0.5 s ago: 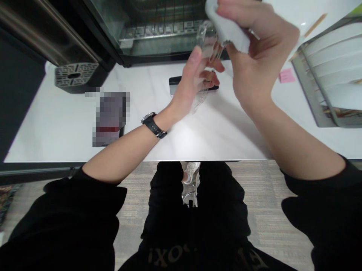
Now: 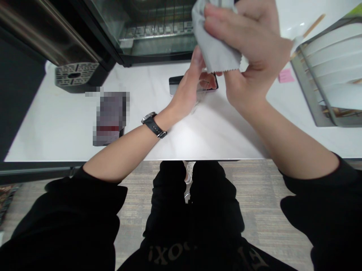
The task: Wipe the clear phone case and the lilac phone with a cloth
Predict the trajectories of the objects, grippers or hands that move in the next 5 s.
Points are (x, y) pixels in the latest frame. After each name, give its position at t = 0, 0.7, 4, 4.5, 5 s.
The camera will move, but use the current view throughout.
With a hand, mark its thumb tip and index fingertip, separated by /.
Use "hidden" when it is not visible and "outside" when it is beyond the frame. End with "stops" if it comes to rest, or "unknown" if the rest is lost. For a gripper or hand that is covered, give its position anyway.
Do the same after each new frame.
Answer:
clear phone case: (203, 79) (207, 62) (214, 71) (210, 72) (209, 73)
grey cleaning cloth: (216, 41) (226, 36) (239, 40) (236, 44) (233, 44)
left hand: (188, 43)/(220, 65) (197, 32)/(226, 68) (195, 42)/(233, 63) (204, 59)/(227, 69) (196, 60)/(225, 70)
right hand: (216, 54)/(204, 26) (230, 49)/(213, 18) (251, 52)/(230, 19) (245, 62)/(227, 27) (240, 60)/(219, 29)

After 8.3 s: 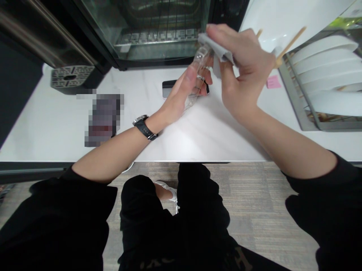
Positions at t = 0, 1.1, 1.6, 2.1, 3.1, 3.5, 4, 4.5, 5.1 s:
clear phone case: (196, 75) (196, 74) (195, 81) (193, 88) (195, 89) (193, 76) (188, 84) (191, 88) (193, 96)
grey cleaning cloth: (216, 50) (218, 44) (207, 59) (205, 60) (205, 63) (219, 42) (219, 51) (234, 36) (208, 53)
left hand: (179, 64)/(214, 67) (183, 56)/(215, 65) unknown
right hand: (226, 63)/(208, 33) (221, 58)/(210, 29) (216, 89)/(192, 69) (217, 74)/(194, 44) (220, 75)/(199, 45) (222, 54)/(210, 33) (218, 58)/(213, 74) (232, 40)/(224, 44) (207, 65)/(197, 67)

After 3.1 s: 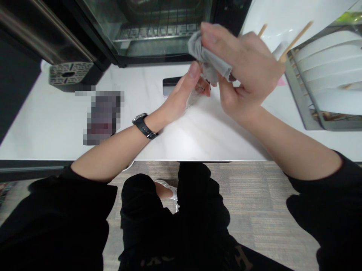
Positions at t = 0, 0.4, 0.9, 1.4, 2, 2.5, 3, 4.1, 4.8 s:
clear phone case: (196, 86) (194, 72) (190, 81) (192, 85) (194, 93) (197, 88) (194, 101) (194, 106) (191, 97)
grey cleaning cloth: (208, 57) (222, 36) (223, 45) (239, 29) (210, 48) (215, 52) (196, 70) (194, 81) (184, 124)
left hand: (184, 53)/(216, 82) (176, 35)/(214, 69) (188, 20)/(208, 85) (204, 50)/(210, 84) (201, 64)/(202, 82) (194, 65)/(193, 68) (174, 50)/(212, 71) (185, 53)/(216, 78) (176, 47)/(210, 66)
right hand: (223, 70)/(202, 37) (225, 48)/(213, 26) (221, 53)/(215, 70) (237, 32)/(228, 37) (209, 61)/(199, 62) (211, 62)/(210, 65) (197, 80)/(195, 82) (199, 79)/(192, 76) (178, 127)/(177, 129)

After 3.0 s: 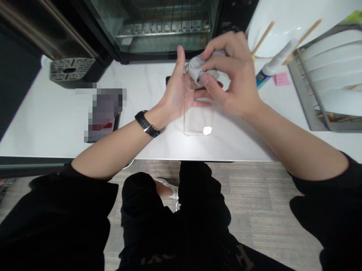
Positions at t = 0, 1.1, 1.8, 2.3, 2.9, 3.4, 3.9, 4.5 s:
clear phone case: (198, 99) (198, 104) (195, 95) (195, 94) (199, 104) (200, 104) (193, 93) (199, 102)
grey cleaning cloth: (203, 68) (200, 79) (187, 123) (209, 111) (206, 68) (194, 87) (201, 114) (209, 76)
left hand: (179, 47)/(218, 69) (190, 50)/(222, 76) (181, 44)/(216, 64) (179, 46)/(214, 60) (195, 46)/(216, 84) (183, 43)/(208, 72) (176, 39)/(213, 58) (192, 43)/(213, 70)
right hand: (203, 78)/(200, 80) (204, 77)/(197, 74) (182, 126)/(180, 128) (199, 118)/(198, 121) (208, 69)/(203, 72) (187, 88)/(186, 94) (196, 119)/(198, 124) (205, 73)/(196, 77)

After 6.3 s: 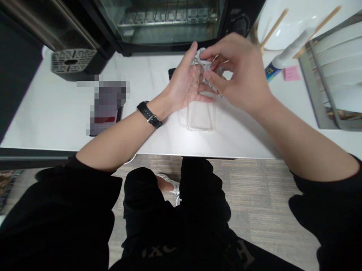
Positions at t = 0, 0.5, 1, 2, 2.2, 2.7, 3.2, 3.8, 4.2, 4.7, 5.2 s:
clear phone case: (202, 96) (201, 99) (201, 91) (202, 101) (200, 99) (202, 89) (200, 90) (204, 99) (204, 99) (201, 88) (200, 89)
grey cleaning cloth: (207, 68) (201, 74) (195, 121) (202, 73) (199, 80) (192, 121) (215, 97) (207, 72) (202, 75) (189, 119) (202, 121)
left hand: (194, 41)/(219, 68) (195, 45)/(213, 70) (193, 39)/(226, 62) (200, 43)/(215, 63) (198, 44)/(206, 62) (196, 42)/(225, 57) (193, 42)/(223, 57) (199, 46)/(225, 67) (200, 45)/(211, 69) (193, 41)/(226, 59) (189, 42)/(224, 54)
right hand: (208, 72)/(198, 64) (194, 79)/(190, 80) (192, 126)/(193, 131) (200, 67)/(195, 71) (191, 81)/(188, 86) (186, 128)/(188, 133) (203, 103)/(206, 106) (201, 65)/(200, 68) (195, 72)/(192, 76) (183, 124)/(183, 129) (197, 126)/(199, 133)

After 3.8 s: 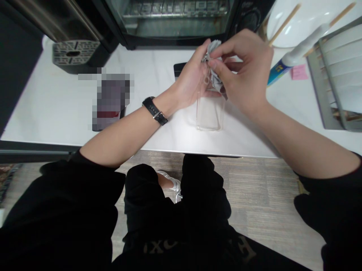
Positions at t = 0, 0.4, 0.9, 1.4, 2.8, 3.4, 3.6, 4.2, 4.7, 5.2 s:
clear phone case: (210, 96) (210, 96) (207, 85) (206, 86) (205, 92) (208, 88) (208, 85) (209, 93) (205, 92) (208, 88)
grey cleaning cloth: (215, 68) (211, 71) (195, 116) (208, 118) (205, 93) (203, 125) (220, 115) (212, 68) (207, 89) (200, 126)
left hand: (208, 41)/(234, 63) (209, 40)/(221, 65) (202, 36)/(235, 56) (198, 36)/(232, 50) (204, 39)/(225, 58) (201, 37)/(231, 54) (201, 37)/(229, 53) (211, 38)/(222, 65) (206, 37)/(218, 65) (202, 35)/(231, 56)
right hand: (210, 61)/(208, 64) (203, 68)/(200, 71) (189, 121)/(188, 126) (203, 123)/(205, 130) (192, 92)/(192, 97) (200, 128)/(203, 136) (211, 118)/(212, 123) (213, 65)/(209, 68) (191, 92)/(192, 97) (197, 129)/(200, 136)

